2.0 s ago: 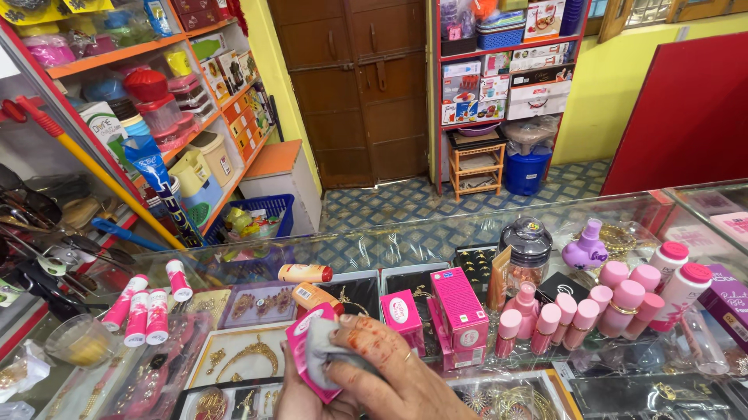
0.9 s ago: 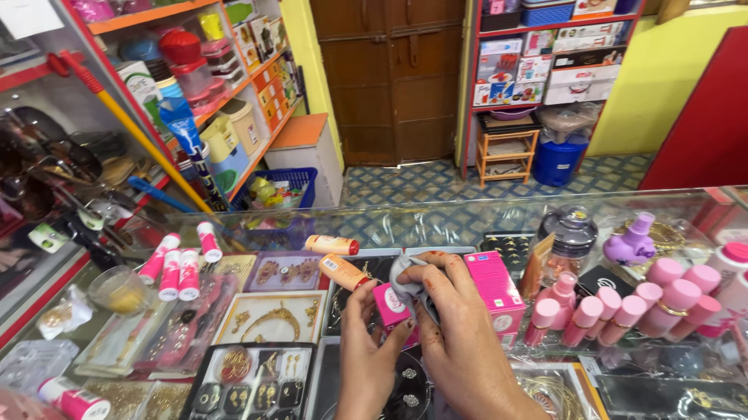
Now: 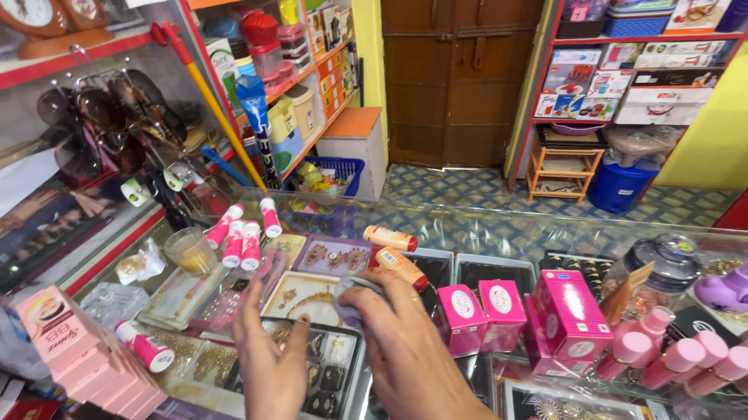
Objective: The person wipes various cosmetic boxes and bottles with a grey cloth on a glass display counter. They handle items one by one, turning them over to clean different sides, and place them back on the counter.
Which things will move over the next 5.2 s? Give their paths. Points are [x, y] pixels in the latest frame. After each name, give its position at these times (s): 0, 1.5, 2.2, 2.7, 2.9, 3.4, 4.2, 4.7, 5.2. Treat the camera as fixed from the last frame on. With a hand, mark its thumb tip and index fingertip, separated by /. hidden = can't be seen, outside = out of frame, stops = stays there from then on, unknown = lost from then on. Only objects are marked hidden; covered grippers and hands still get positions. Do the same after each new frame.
grey cloth: [351, 301] hidden [307, 290] [407, 259] [455, 275] [466, 269] [467, 289] [575, 288] [573, 290]
white and pink talc bottle: [145, 346] [145, 325] [298, 320] [393, 312] [430, 321] [430, 265] [549, 303] [538, 242] [526, 326]
left hand: [303, 323]/[257, 287] [217, 331]/[172, 308] [305, 333]/[278, 294] [359, 295]/[391, 283] [387, 294]/[422, 278] [397, 277]/[419, 243] [522, 333]/[478, 264] [507, 242]/[488, 207] [506, 330]/[504, 292]
right hand: [372, 332]/[350, 297] [272, 334]/[231, 289] [316, 316]/[311, 283] [407, 272]/[409, 250] [453, 282]/[455, 260] [477, 305]/[475, 256] [495, 286]/[477, 308] [603, 250]/[585, 290] [552, 294]/[567, 292]

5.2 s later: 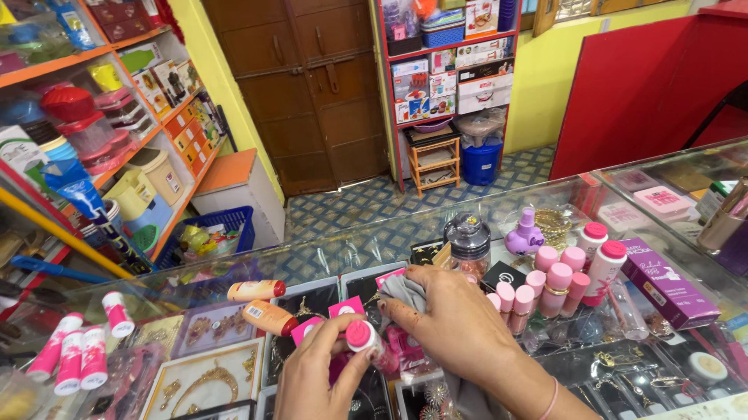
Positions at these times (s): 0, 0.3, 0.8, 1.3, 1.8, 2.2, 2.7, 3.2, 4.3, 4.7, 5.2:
grey cloth: [404, 294] [407, 293] [394, 309] [392, 304] [289, 319] [255, 333] [234, 285] [293, 297] [352, 299] [378, 306] [447, 273]
white and pink talc bottle: [369, 345] [365, 346] [371, 350] [383, 352] stops
peach bottle with red cap: [270, 317] [270, 317] [270, 317] [270, 317] [252, 320] [234, 324] [206, 328] [291, 355] [294, 333] [274, 352] [417, 351]
left hand: [369, 351]/[361, 312] [363, 354]/[354, 314] [370, 362]/[360, 315] [342, 363]/[338, 299] [273, 342]/[293, 292] [279, 345]/[283, 322] [176, 313]/[205, 292] [292, 341]/[307, 296] [277, 343]/[237, 328] [219, 341]/[247, 316] [423, 361]/[404, 323]
right hand: [384, 306]/[405, 296] [386, 303]/[408, 296] [388, 327]/[391, 296] [382, 320]/[394, 283] [287, 334]/[289, 301] [233, 347]/[258, 310] [227, 329]/[234, 275] [300, 315]/[291, 286] [396, 308]/[387, 289] [357, 310]/[356, 301] [448, 288]/[443, 256]

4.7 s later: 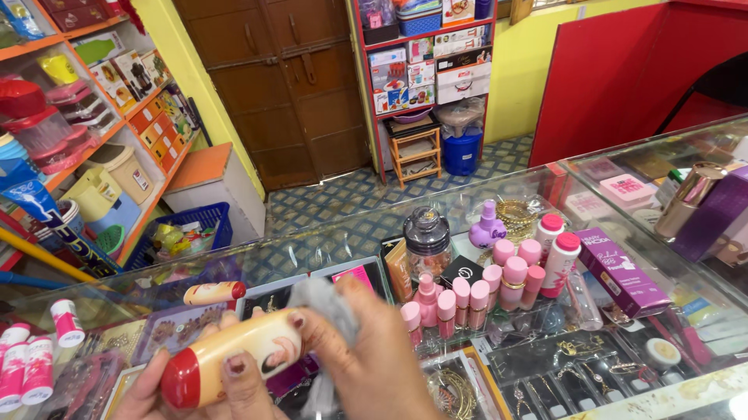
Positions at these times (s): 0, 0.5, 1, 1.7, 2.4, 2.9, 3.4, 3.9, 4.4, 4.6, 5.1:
grey cloth: [324, 308] [398, 270] [412, 285] [405, 277] [255, 297] [191, 314] [175, 289] [162, 248] [276, 267] [219, 271] [261, 284]
peach bottle with red cap: [234, 357] [376, 348] [404, 348] [399, 342] [397, 348] stops
peach bottle with red cap: [214, 293] [214, 293] [214, 293] [214, 293] [214, 293] [224, 311] [208, 306] [184, 336] [227, 284] [186, 257] [219, 299]
left hand: [171, 351]/[204, 322] [379, 359]/[359, 322] [419, 362]/[405, 321] [413, 348]/[388, 316] [209, 309]/[202, 273] [215, 314]/[218, 297] [196, 278]/[197, 276] [153, 284]/[209, 293] [206, 267]/[240, 251] [171, 266]/[232, 225] [177, 303]/[234, 241]
right hand: [299, 315]/[301, 304] [398, 286]/[395, 252] [413, 300]/[408, 264] [403, 290]/[400, 251] [244, 304]/[251, 268] [190, 307]/[197, 278] [171, 292]/[180, 252] [156, 267]/[155, 248] [278, 231]/[265, 220] [226, 316]/[234, 247] [268, 342]/[268, 263]

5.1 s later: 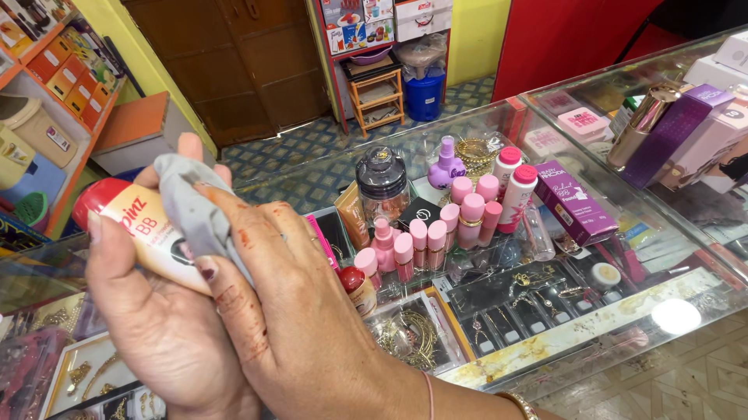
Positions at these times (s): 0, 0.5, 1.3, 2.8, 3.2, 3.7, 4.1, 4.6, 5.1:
grey cloth: [196, 208] [264, 236] [336, 225] [440, 225] [384, 227] [25, 401] outside outside outside
peach bottle with red cap: [152, 233] [182, 237] [173, 213] [402, 277] [385, 291] stops
left hand: [94, 237]/[165, 171] [82, 248]/[145, 171] [143, 248]/[105, 187] [405, 290]/[394, 238] [369, 272]/[333, 218] [55, 418]/outside unknown
right hand: [213, 271]/[205, 185] [282, 216]/[243, 236] [302, 221]/[298, 226] [454, 247]/[417, 203] [401, 256]/[372, 225] outside outside outside outside

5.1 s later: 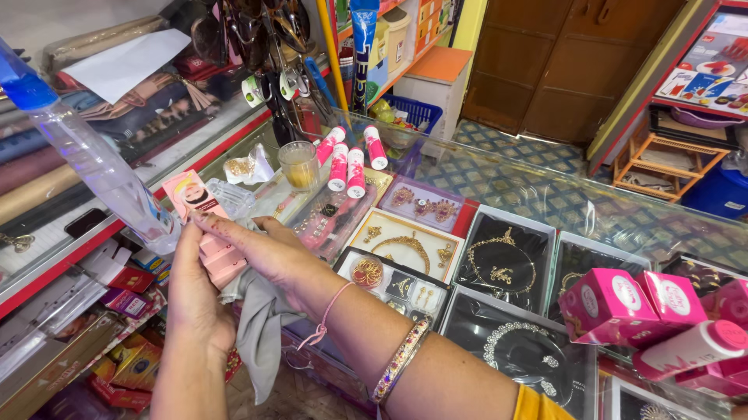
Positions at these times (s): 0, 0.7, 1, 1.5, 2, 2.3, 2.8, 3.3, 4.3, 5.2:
grey cloth: [262, 321] [311, 315] [379, 296] [432, 273] [477, 266] [507, 263] [590, 189] [531, 221] [613, 173] [543, 261]
stack of pale pink BB cream boxes: [216, 247] [288, 231] [401, 217] [494, 224] [733, 247] stops
pale pink Spinz BB cream box: [194, 201] [266, 183] [381, 176] [430, 191] [446, 188] [459, 161] [529, 219] [531, 189] [524, 244] [509, 200]
pale pink Spinz BB cream box: [212, 239] [289, 222] [407, 213] [498, 213] [731, 213] stops
left hand: [192, 220]/[222, 216] [262, 209]/[287, 211] [359, 206]/[372, 222] [409, 200]/[415, 207] [447, 223]/[435, 178] [442, 202]/[420, 168] [496, 253]/[482, 193] [447, 225]/[474, 206] [467, 236]/[473, 222] [440, 222]/[470, 214]
right hand: [209, 220]/[243, 235] [288, 204]/[303, 218] [391, 206]/[405, 218] [442, 240]/[461, 232] [508, 229]/[517, 209] [543, 222]/[560, 192] [586, 234]/[591, 175] [513, 294]/[542, 224] [601, 236]/[605, 170] [560, 305]/[545, 257]

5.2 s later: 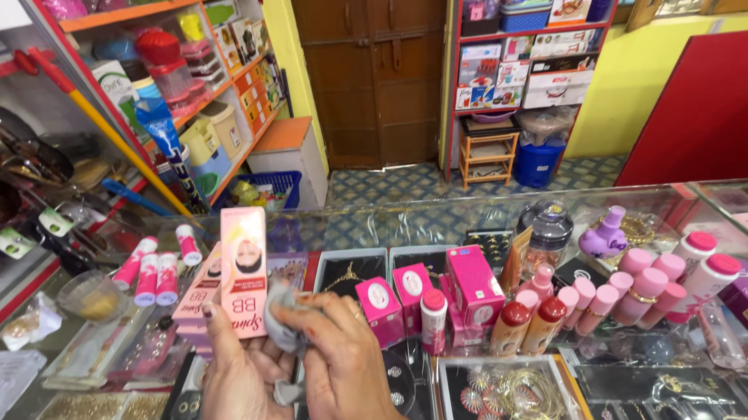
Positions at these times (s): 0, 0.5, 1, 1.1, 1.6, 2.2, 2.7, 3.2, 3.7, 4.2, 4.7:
grey cloth: [284, 315] [326, 305] [346, 314] [344, 312] [327, 306] [285, 287] [235, 278] [295, 234] [218, 327] [253, 263] [247, 282]
pale pink Spinz BB cream box: [244, 272] [292, 284] [309, 323] [307, 323] [303, 327] [299, 329] [299, 329] [299, 329] [299, 329] hidden hidden
pale pink Spinz BB cream box: [201, 287] [201, 287] [201, 287] [201, 287] [201, 287] [210, 286] [253, 268] [259, 303] [258, 268] [279, 293] [273, 273]
left hand: [205, 311]/[258, 285] [254, 313]/[280, 299] [323, 346]/[291, 318] [324, 350]/[291, 321] [318, 356]/[288, 321] [240, 311]/[183, 282] [251, 313]/[211, 287] [261, 341]/[223, 303] [215, 327]/[248, 304] [231, 321]/[267, 299] [238, 325]/[236, 295]
right hand: [315, 347]/[282, 312] [360, 316]/[334, 295] [374, 294]/[350, 273] [369, 295]/[346, 276] [352, 312]/[329, 293] [312, 311]/[286, 283] [266, 341]/[224, 286] [321, 287]/[286, 229] [259, 384]/[206, 350] [280, 318]/[249, 274] [272, 334]/[238, 297]

